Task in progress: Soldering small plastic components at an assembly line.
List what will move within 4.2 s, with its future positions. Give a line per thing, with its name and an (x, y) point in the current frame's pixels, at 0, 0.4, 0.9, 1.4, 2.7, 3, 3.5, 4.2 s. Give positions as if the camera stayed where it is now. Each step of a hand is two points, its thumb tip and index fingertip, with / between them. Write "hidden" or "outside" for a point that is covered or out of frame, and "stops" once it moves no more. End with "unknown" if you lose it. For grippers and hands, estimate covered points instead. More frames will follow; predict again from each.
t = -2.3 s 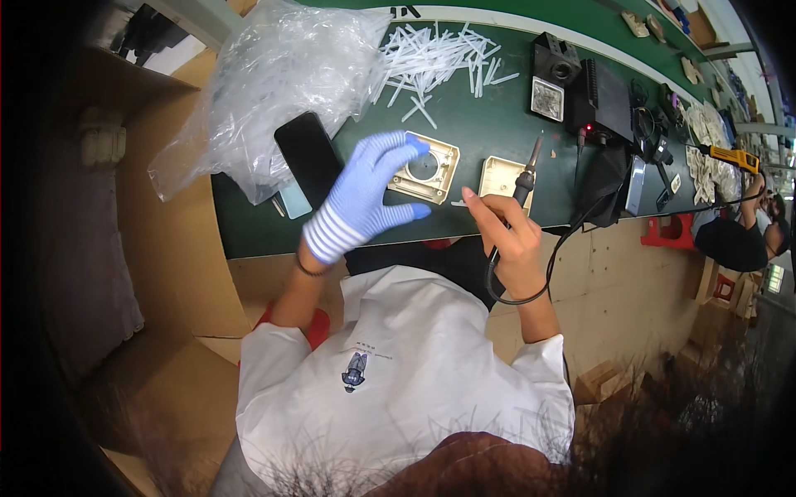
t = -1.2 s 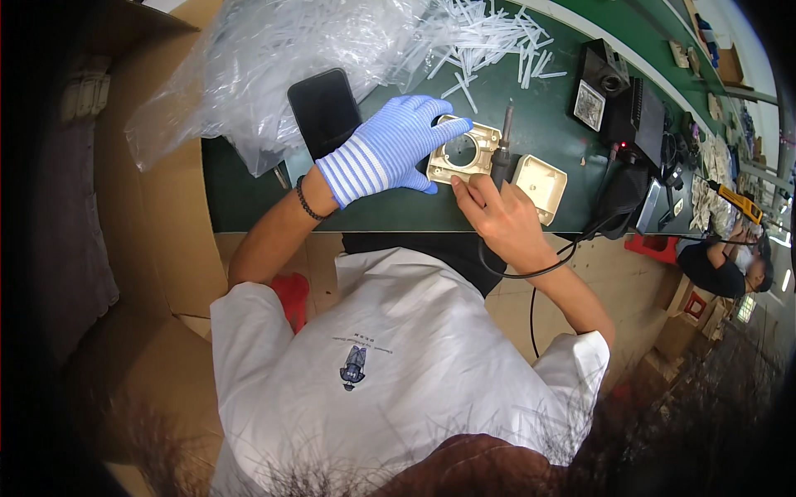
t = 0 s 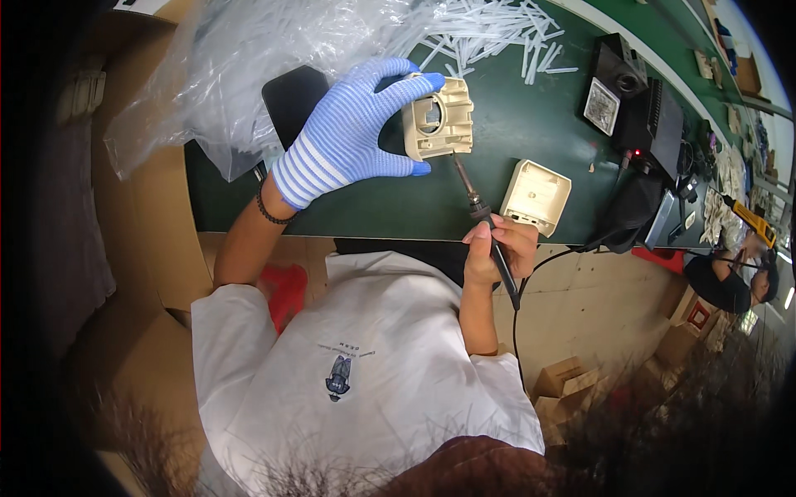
soldering iron: (481, 212) (476, 212) (478, 211) (477, 209) (468, 214) (467, 215) (515, 233) (591, 275)
cream housing with round hole: (439, 118) (444, 121) (448, 119) (450, 118) hidden (445, 118) (445, 126) (494, 77)
cream plastic cover: (536, 196) (536, 196) (536, 196) (536, 196) (536, 196) (536, 196) (536, 196) (537, 94)
right hand: (474, 223)/(494, 231) (470, 220)/(490, 226) (471, 222)/(492, 228) (471, 223)/(492, 229) (462, 228)/(485, 230) (463, 228)/(486, 231) (506, 250)/(530, 251) (591, 290)/(594, 296)

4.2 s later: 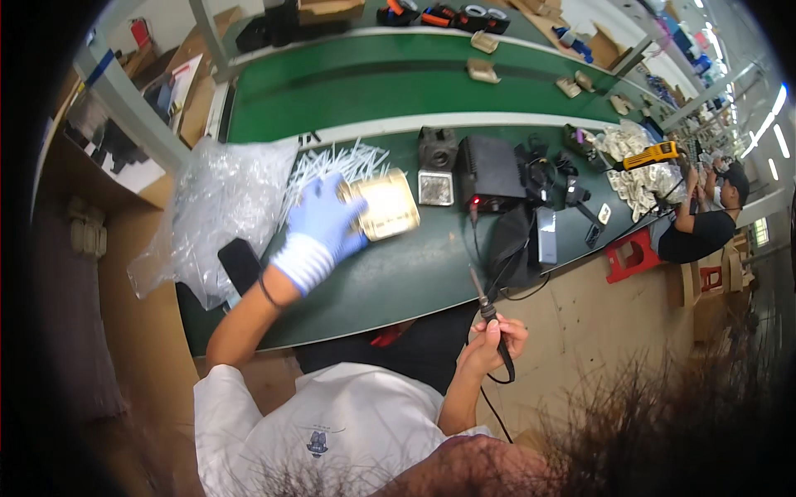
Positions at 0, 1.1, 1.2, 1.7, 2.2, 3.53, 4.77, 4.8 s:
soldering iron: (488, 311) (388, 269) (392, 270) hidden hidden (449, 289) (368, 260) (367, 260)
cream housing with round hole: (374, 207) (408, 106) stops
cream plastic cover: (389, 205) (444, 70) stops
left hand: (358, 236)/(360, 206) (80, 233)/(66, 240) (82, 219)/(65, 222) (69, 214)/(59, 214) (92, 193)/(81, 189) (327, 255)/(310, 231) (317, 312)/(309, 295) (319, 315)/(309, 293)
right hand: (494, 321)/(504, 326) (390, 287)/(383, 281) (389, 290)/(380, 284) (385, 274)/(376, 268) (381, 292)/(371, 285) (395, 315)/(396, 310) (367, 304)/(337, 295) (368, 305)/(338, 296)

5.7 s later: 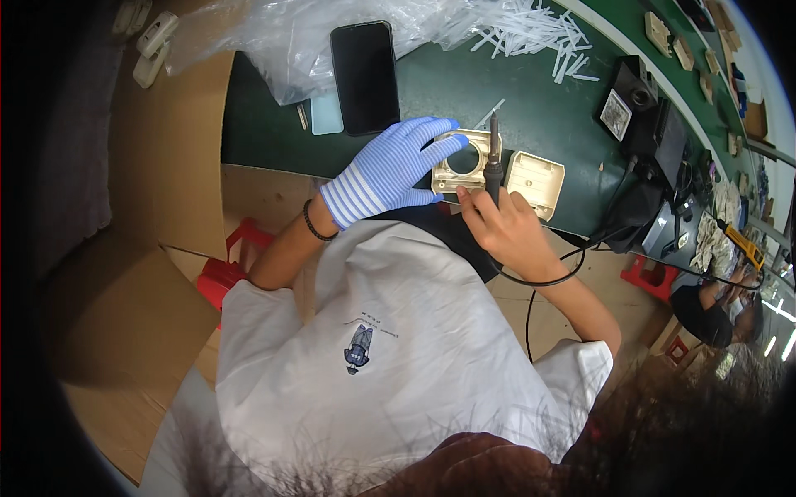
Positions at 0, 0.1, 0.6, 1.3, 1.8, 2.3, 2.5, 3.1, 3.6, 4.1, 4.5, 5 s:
soldering iron: (494, 173) (499, 171) (559, 146) (506, 200) (503, 201) (503, 202) (503, 203) (503, 202) (500, 207) (495, 209) stops
cream housing with round hole: (464, 162) (463, 160) (456, 140) (451, 129) (451, 129) (451, 128) (451, 127) hidden hidden (456, 125) (459, 128) (463, 132)
left hand: (437, 189)/(461, 135) (438, 192)/(462, 137) (443, 178)/(434, 110) (440, 173)/(420, 105) (445, 177)/(427, 110) unknown
right hand: (480, 211)/(468, 190) (480, 211)/(469, 190) (559, 173)/(563, 170) (509, 211)/(527, 219) (510, 215)/(526, 220) (511, 214)/(528, 221) (510, 214)/(528, 221) (510, 215)/(527, 221) (505, 220)/(524, 224) (504, 226)/(519, 227) stops

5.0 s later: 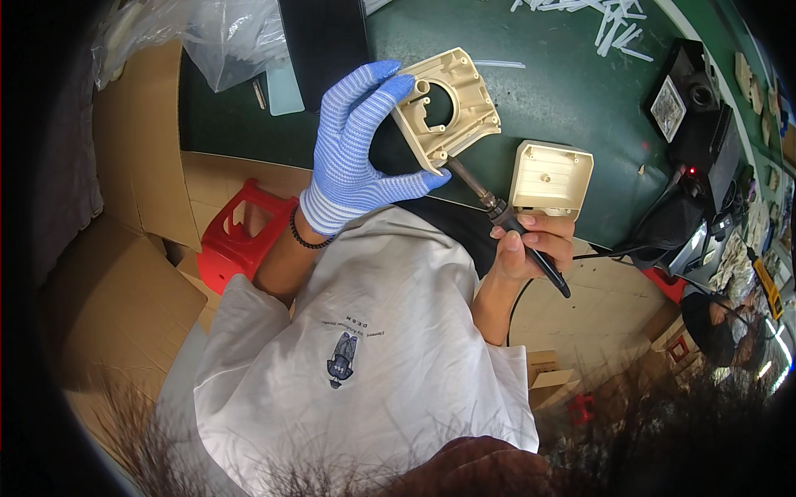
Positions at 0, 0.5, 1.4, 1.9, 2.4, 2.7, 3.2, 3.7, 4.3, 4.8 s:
soldering iron: (500, 214) (579, 250) (587, 273) (609, 227) (601, 215) (570, 322) (636, 241) (602, 275) (630, 266) (634, 270)
cream housing with round hole: (119, 28) (119, 28) (119, 28) (119, 28) (130, 12) (234, 30) (575, 207) (531, 184) (547, 195) (517, 179)
cream plastic cover: (115, 62) (115, 62) (115, 62) (115, 62) (120, 44) (152, 111) (494, 180) (459, 154) stops
thin translucent plastic strip: (500, 63) (500, 63) (500, 63) (500, 63) (500, 63) (500, 63) (500, 63) (497, 55) (567, 254) (587, 234)
right hand: (508, 237)/(527, 237) (591, 271)/(596, 274) (591, 290)/(592, 294) (601, 246)/(605, 248) (595, 240)/(598, 240) (594, 287)/(623, 280) (569, 221)/(604, 219) (543, 260)/(565, 254) (564, 254)/(578, 258) (579, 263)/(600, 250)

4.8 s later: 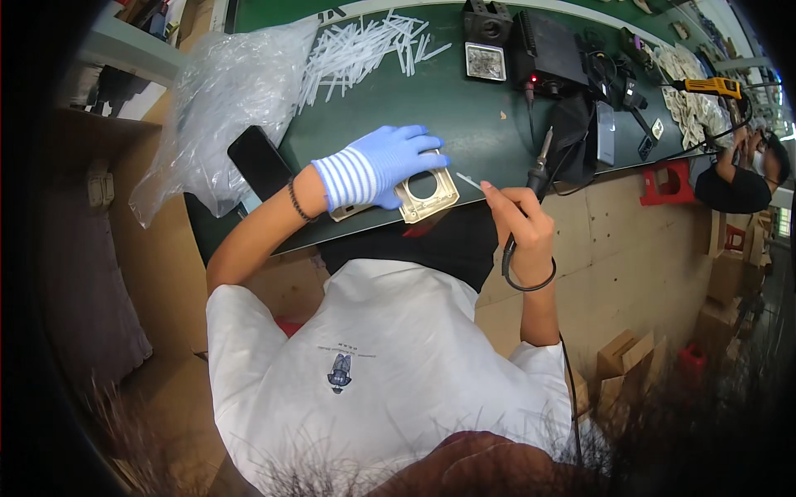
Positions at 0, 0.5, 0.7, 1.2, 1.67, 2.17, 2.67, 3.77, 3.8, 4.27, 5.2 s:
soldering iron: (537, 178) (517, 158) (502, 155) (492, 155) (509, 165) (485, 162) (467, 170) (467, 170) (467, 170) (461, 176) (460, 178)
cream housing with round hole: (425, 189) (453, 156) (454, 158) (457, 159) (451, 156) (412, 112) (411, 110) (411, 111) (411, 110) (411, 111) hidden
thin translucent plastic strip: (471, 181) (458, 179) (451, 181) (449, 182) hidden hidden hidden hidden hidden hidden hidden
left hand: (398, 194)/(446, 159) (427, 187)/(446, 125) (426, 186)/(447, 132) (428, 183)/(449, 133) (425, 180)/(442, 125) (402, 145)/(395, 84) stops
right hand: (496, 208)/(489, 183) (491, 200)/(474, 180) (485, 202)/(465, 184) (479, 201)/(456, 185) (479, 209)/(485, 183) (502, 180)/(502, 174) (467, 178)/(484, 181) (468, 179)/(485, 180) (468, 179)/(485, 180) (463, 184)/(482, 184) (459, 187)/(479, 187)

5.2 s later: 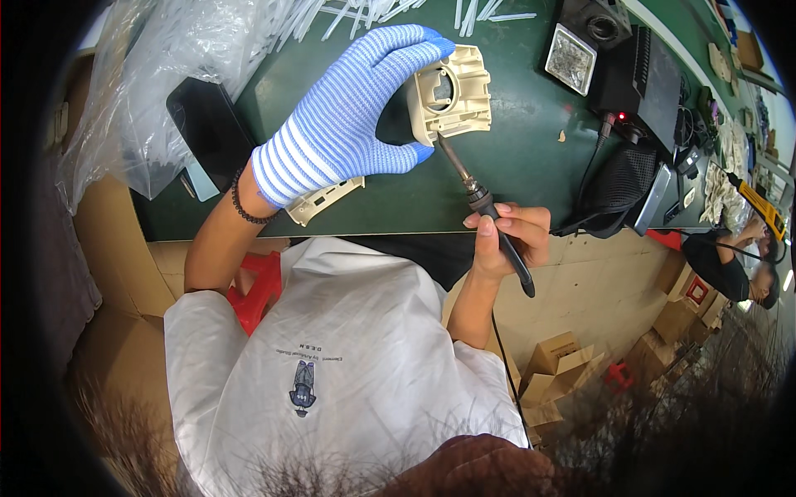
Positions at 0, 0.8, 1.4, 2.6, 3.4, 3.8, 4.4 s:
soldering iron: (481, 203) (480, 200) (521, 206) (562, 216) (538, 182) (513, 175) (516, 189)
cream housing with round hole: hidden (452, 95) (445, 111) outside outside stops
cream plastic cover: (323, 199) (323, 199) (323, 199) outside outside stops
right hand: (478, 216)/(501, 221) (481, 207)/(501, 214) (526, 225)/(540, 229) (565, 232)/(573, 240) (524, 196)/(530, 198) (493, 185)/(496, 185) (500, 196)/(503, 194)

